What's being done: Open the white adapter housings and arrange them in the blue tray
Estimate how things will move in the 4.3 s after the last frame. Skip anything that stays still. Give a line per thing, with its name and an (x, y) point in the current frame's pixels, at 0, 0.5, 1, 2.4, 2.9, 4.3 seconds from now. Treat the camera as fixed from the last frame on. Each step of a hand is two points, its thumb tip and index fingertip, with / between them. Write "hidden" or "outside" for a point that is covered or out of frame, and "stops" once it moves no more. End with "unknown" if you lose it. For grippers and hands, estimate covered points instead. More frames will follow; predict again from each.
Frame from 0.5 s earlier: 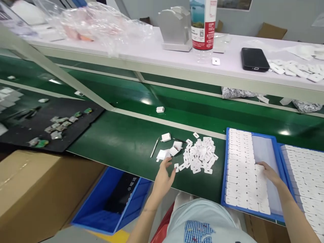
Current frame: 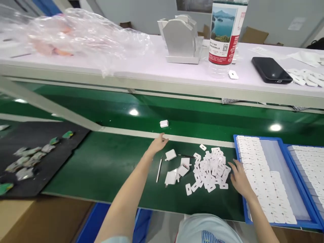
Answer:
white adapter housing: (164, 124) (171, 122) (192, 155) outside outside (275, 164)
small white adapter end cap: hidden (213, 151) (208, 164) hidden hidden hidden
left hand: (169, 139)/(167, 136) (175, 123)/(173, 120) (198, 163)/(196, 148) outside/(236, 197) outside/(250, 203) (175, 182)/(167, 178)
right hand: (234, 172)/(229, 163) (210, 154)/(211, 149) (207, 170)/(208, 155) (251, 241)/(250, 214) outside (268, 159)/(269, 154)

